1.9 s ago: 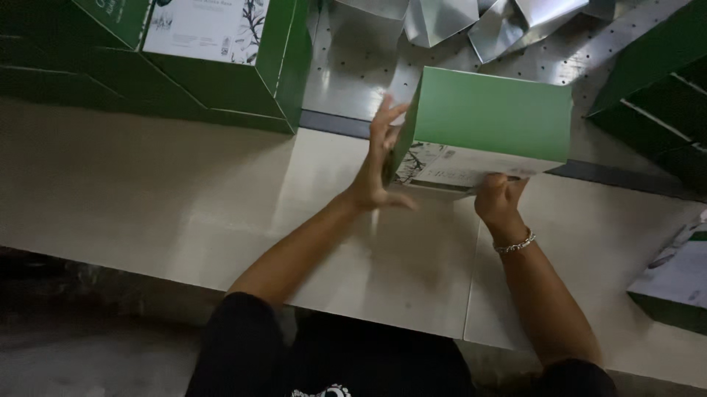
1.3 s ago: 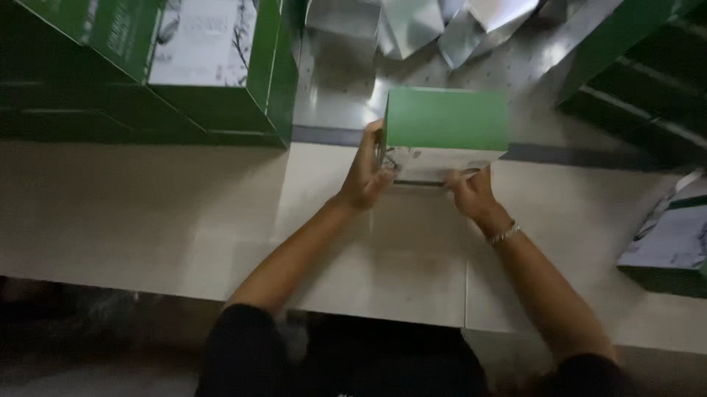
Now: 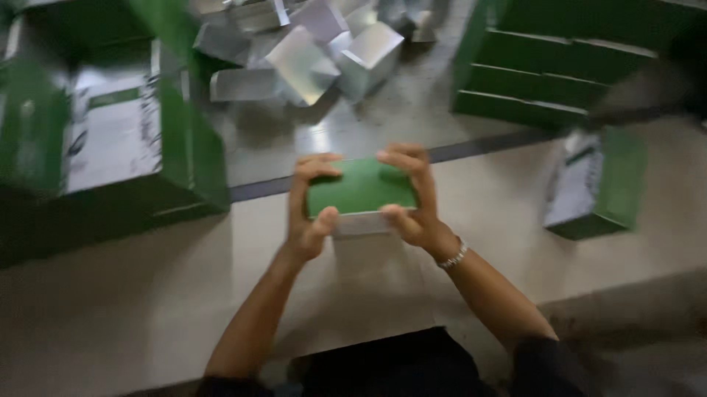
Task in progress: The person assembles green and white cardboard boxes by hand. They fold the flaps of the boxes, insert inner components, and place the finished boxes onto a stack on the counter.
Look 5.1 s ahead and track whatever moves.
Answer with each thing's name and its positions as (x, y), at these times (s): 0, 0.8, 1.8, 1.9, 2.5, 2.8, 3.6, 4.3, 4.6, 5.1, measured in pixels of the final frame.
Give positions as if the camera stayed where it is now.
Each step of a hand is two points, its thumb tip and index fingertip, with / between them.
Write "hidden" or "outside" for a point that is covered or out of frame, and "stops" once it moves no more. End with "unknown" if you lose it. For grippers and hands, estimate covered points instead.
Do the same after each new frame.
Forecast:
green and white cookie box: (361, 194) (347, 195) (355, 209) (358, 207) (353, 204) (352, 208) (358, 204) (355, 196) (364, 187) (364, 186)
left hand: (336, 219)/(337, 180) (307, 251)/(322, 161) (382, 178)/(378, 170) (367, 169)/(380, 160) (356, 220)/(326, 177) (358, 221)/(341, 181) (364, 224)/(325, 179) (368, 223)/(327, 175) (356, 244)/(324, 179) (348, 221)/(307, 167)
right hand: (383, 221)/(383, 162) (327, 237)/(327, 201) (335, 144)/(321, 109) (320, 157)/(313, 102) (280, 192)/(274, 144) (224, 252)/(236, 188) (294, 232)/(264, 164) (331, 187)/(304, 140) (432, 169)/(383, 118) (406, 224)/(379, 219)

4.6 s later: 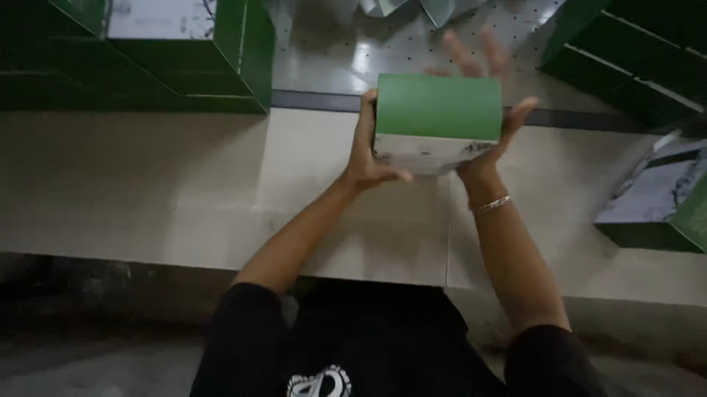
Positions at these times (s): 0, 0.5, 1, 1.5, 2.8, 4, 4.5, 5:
green and white cookie box: (436, 121) (425, 114) (413, 129) (430, 127) (424, 128) (384, 20) outside outside
left hand: (410, 182)/(391, 103) (400, 158)/(370, 87) (344, 167)/(382, 38) (388, 183)/(373, 111) (363, 174)/(362, 83) (308, 245)/(155, 99) (183, 54)/(138, 22) outside
right hand: (530, 117)/(484, 44) (463, 177)/(429, 166) (518, 144)/(503, 33) (447, 176)/(435, 151) (495, 132)/(450, 77) (440, 86)/outside (392, 159)/(400, 86) (388, 172)/(402, 125)

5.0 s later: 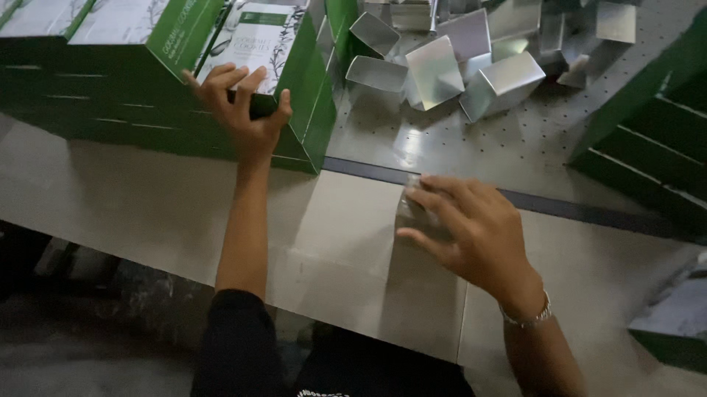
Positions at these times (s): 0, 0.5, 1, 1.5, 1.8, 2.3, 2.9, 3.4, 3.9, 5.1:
green and white cookie box: (256, 57) (256, 62) (254, 67) (255, 61) (275, 70) stops
taped brown cardboard block: (429, 212) (429, 212) (429, 212) (429, 212) (429, 212) (449, 215) (381, 179) stops
green and white box with loose flap: (676, 314) (676, 314) (676, 314) (676, 314) (676, 314) (676, 314) (676, 314) outside (670, 313) outside
left hand: (284, 95)/(268, 86) (294, 106)/(265, 78) (296, 113)/(265, 79) (295, 114)/(264, 77) (288, 124)/(254, 74) (433, 259)/(421, 191) (400, 228)/(378, 198) (395, 229)/(369, 195) (388, 229)/(366, 197) (509, 263)/(512, 244)
right hand: (397, 236)/(411, 202) (401, 231)/(415, 195) (404, 233)/(417, 194) (404, 232)/(417, 194) (404, 234)/(418, 195) (467, 218)/(529, 178) (561, 296)/(576, 290) (684, 324)/outside (656, 360)/outside outside

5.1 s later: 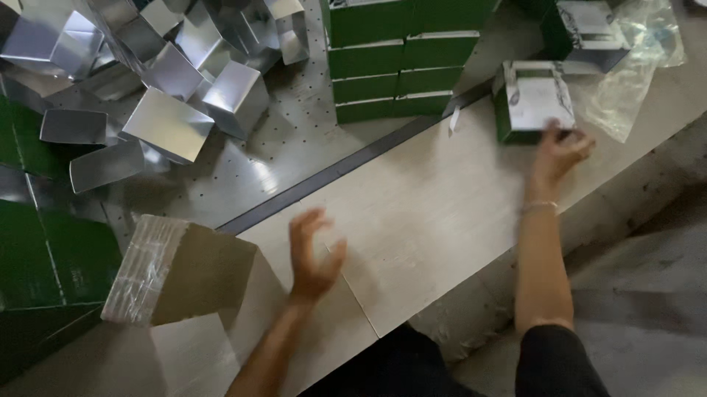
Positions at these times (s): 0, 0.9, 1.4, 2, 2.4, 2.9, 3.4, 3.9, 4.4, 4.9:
taped brown cardboard block: (177, 272) (177, 272) (177, 272) (177, 272) (187, 261) (190, 258) (219, 240) (232, 219) (196, 250) (196, 250)
stack of green boxes: (400, 57) (454, 72) (526, 108) (442, 167) stops
silver cardboard insert sleeve: (235, 99) (235, 99) (235, 99) (235, 99) (235, 99) (235, 99) (235, 99) (248, 118) (353, 244) (351, 253)
left hand: (342, 243)/(330, 229) (384, 148)/(360, 112) (425, 191)/(405, 139) (265, 324)/(182, 348) (240, 292)/(189, 279) (244, 291)/(194, 281) (247, 286)/(231, 256) (259, 277)/(212, 236) (337, 320)/(274, 253) (322, 308)/(280, 254)
right hand: (559, 120)/(586, 131) (469, 124)/(487, 111) (517, 195)/(549, 164) (459, 239)/(488, 223) (425, 242)/(427, 219) (356, 207)/(359, 163) (284, 174)/(284, 139) (265, 145)/(245, 114) (386, 304)/(377, 202) (387, 305)/(389, 207)

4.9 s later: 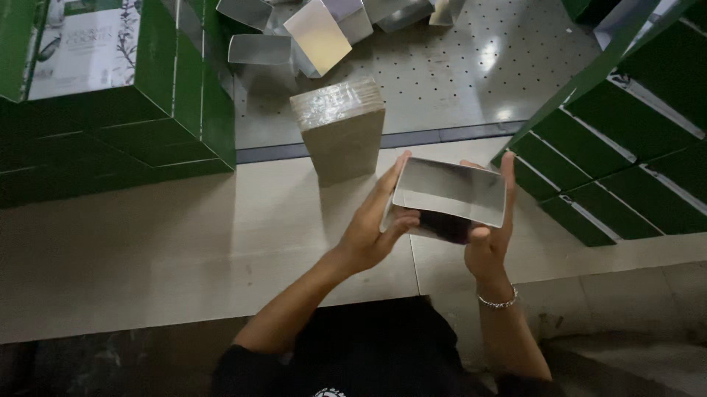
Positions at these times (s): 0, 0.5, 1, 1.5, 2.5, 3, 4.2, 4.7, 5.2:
silver cardboard insert sleeve: (446, 200) (426, 213) (417, 207) (352, 61) (337, 94) (360, 176) (353, 177) stops
open green and white cookie box: hidden hidden hidden hidden hidden hidden outside (461, 219) (490, 217)
left hand: (419, 224)/(403, 163) (392, 183)/(396, 179) (389, 194)/(385, 173) (324, 110)/(258, 32) (319, 127)/(284, 73) (344, 192)/(331, 148) (340, 197)/(332, 171) (427, 262)/(397, 168) (453, 241)/(485, 207)
right hand: (485, 242)/(515, 164) (476, 193)/(453, 209) (457, 207)/(442, 193) (397, 82)/(417, 14) (368, 142)/(403, 93) (377, 183)/(376, 149) outside (453, 273)/(452, 279) (476, 251)/(481, 256)

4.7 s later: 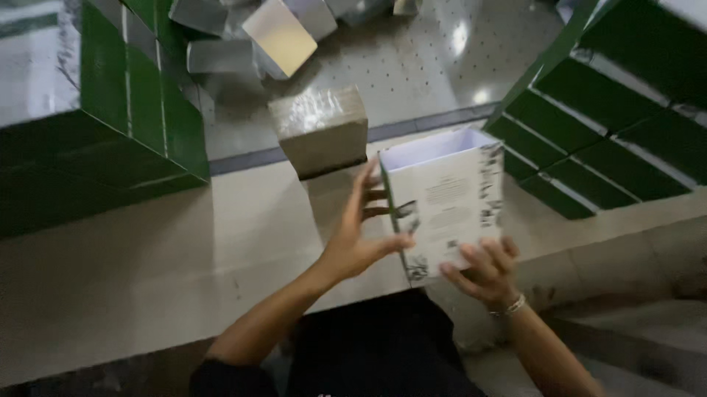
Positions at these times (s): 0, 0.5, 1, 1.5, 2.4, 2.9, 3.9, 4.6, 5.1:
open green and white cookie box: (444, 207) (473, 202) (460, 187) (453, 183) (438, 212) (454, 198) (475, 177) (460, 155) (446, 163)
left hand: (414, 256)/(374, 162) (439, 230)/(466, 193) (442, 211)/(470, 190) (437, 202)/(460, 185) (426, 235)/(455, 179) (418, 236)/(437, 152) (479, 222)/(477, 156) (459, 170)/(476, 154) (457, 183)/(477, 151)
right hand: (443, 261)/(443, 267) (463, 238)/(467, 242) (447, 237)/(455, 229) (451, 232)/(451, 231) (450, 242)/(441, 233) (522, 252)/(524, 253) (455, 228)/(457, 221) (446, 213)/(467, 214) (449, 228)/(445, 218)

